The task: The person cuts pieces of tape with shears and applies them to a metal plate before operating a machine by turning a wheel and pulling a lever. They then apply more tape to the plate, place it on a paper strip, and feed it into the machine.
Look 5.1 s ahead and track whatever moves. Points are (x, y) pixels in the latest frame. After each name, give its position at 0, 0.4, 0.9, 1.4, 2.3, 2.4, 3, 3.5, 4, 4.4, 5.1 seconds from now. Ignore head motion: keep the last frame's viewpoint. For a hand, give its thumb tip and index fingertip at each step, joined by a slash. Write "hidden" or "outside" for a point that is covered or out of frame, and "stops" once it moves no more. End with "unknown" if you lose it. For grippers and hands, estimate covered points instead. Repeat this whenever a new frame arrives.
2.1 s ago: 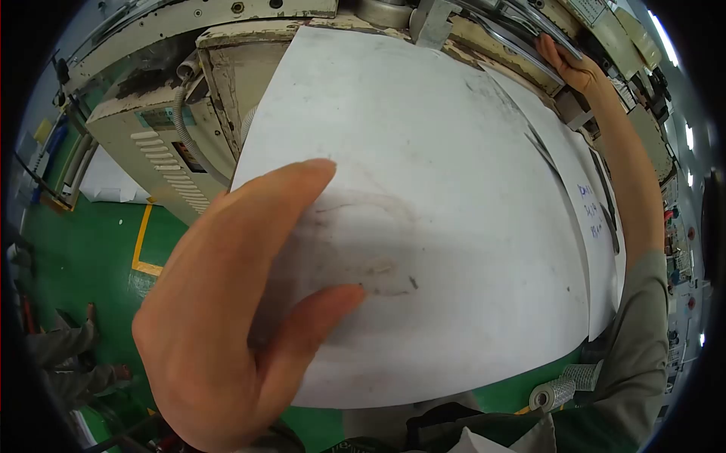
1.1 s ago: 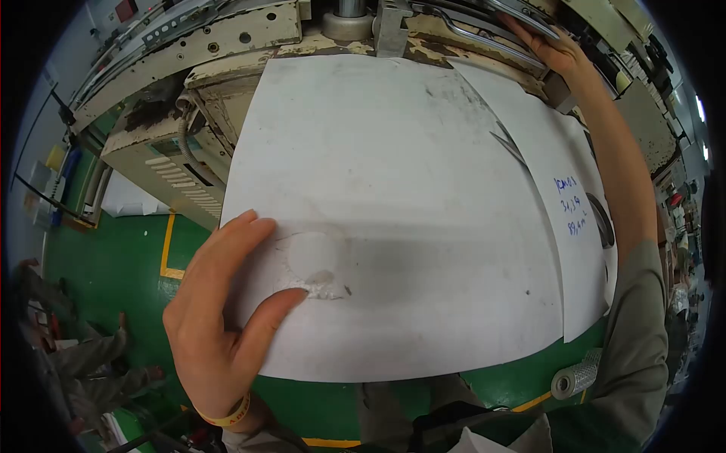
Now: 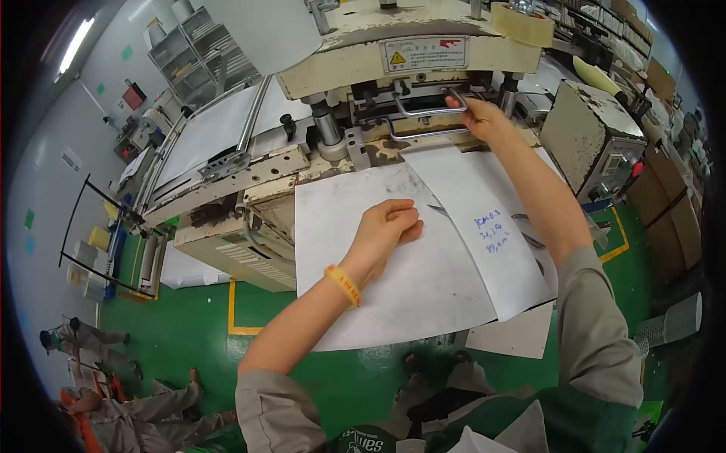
white paper strip with blue writing: (482, 221) (483, 219) (456, 216) (446, 229) (432, 178) (432, 173) (436, 171) (431, 168) (429, 153) (429, 144) (442, 175)
left hand: (415, 212)/(415, 207) (440, 173)/(433, 178) (426, 155)/(424, 155) (422, 182)/(420, 179) (394, 125)/(388, 124) (394, 121)/(388, 120) (395, 123)/(373, 113) (419, 171)/(403, 163) (413, 151)/(394, 144) (404, 134)/(394, 137) (424, 193)/(405, 179)
right hand: (455, 97)/(451, 94) (451, 98)/(449, 94) (454, 99)/(452, 98) (457, 101)/(460, 99) (456, 103)/(455, 102) (454, 106)/(453, 104) (452, 100)/(444, 100) (457, 105)/(447, 108) (449, 103)/(441, 103) (476, 126)/(465, 118) (583, 230)/(579, 223)

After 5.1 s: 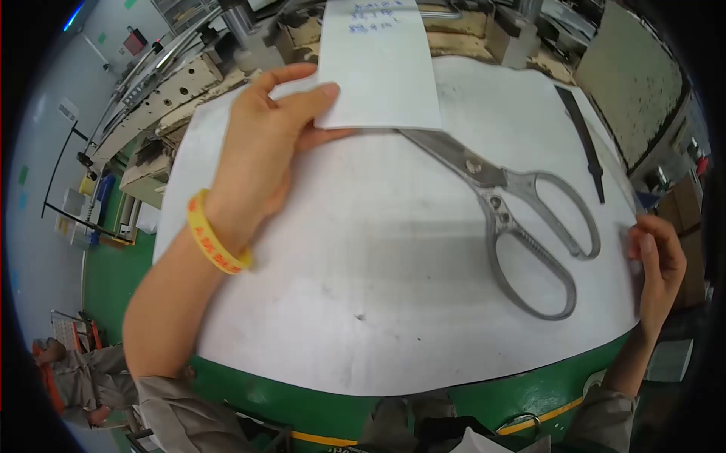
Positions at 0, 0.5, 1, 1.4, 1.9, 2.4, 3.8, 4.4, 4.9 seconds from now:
white paper strip with blue writing: (374, 51) (370, 59) (373, 36) (374, 26) (373, 30) (376, 32) (367, 36) stops
left hand: (335, 88)/(317, 74) (308, 70)/(304, 60) (313, 43)/(322, 62) (339, 71)/(322, 57) (338, 74)/(328, 50) (337, 73)/(327, 51) (323, 69)/(313, 53) (298, 68)/outside unknown
right hand: (643, 233)/(638, 218) (626, 242)/(624, 223) (626, 247)/(624, 229) (627, 105)/(593, 82) outside outside outside/(434, 4) (680, 359)/(670, 369) unknown

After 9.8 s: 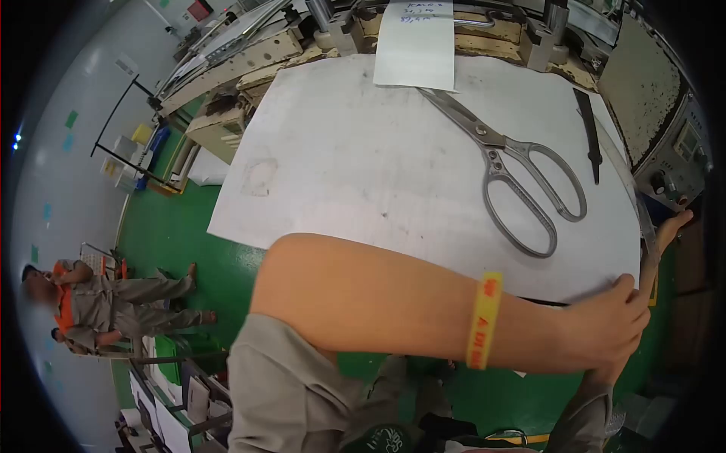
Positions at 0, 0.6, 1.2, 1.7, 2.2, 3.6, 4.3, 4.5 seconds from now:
steel ruler: (625, 176) (625, 176) (625, 176) (628, 179) (616, 121) hidden hidden hidden
left hand: (606, 343)/(626, 321) (603, 329)/(630, 302) (602, 333)/(632, 305) (592, 336)/(609, 318) (541, 375)/(560, 363) (447, 214)/(480, 182) (228, 167)/(232, 173) (228, 165)/(232, 171)
right hand: (691, 242)/(689, 222) (689, 205)/(686, 189) (694, 210)/(689, 193) (651, 249)/(657, 228) (563, 198)/(568, 154) (685, 207)/(692, 196) (655, 304)/(663, 295) (651, 311)/(659, 302)

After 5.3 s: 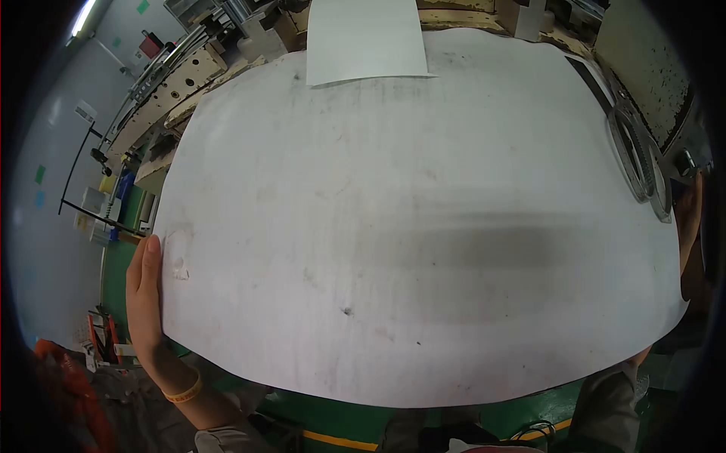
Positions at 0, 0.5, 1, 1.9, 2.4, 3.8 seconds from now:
white paper strip with blue writing: (365, 36) (365, 36) (365, 36) (409, 138) (389, 229) (401, 263)
square gray metal plate: hidden hidden hidden outside outside (275, 185)
left hand: (148, 234)/(169, 251) (147, 237)/(166, 251) (141, 245)/(141, 236) (332, 8)/(351, 10) (166, 69)/outside (291, 263)/(211, 158)

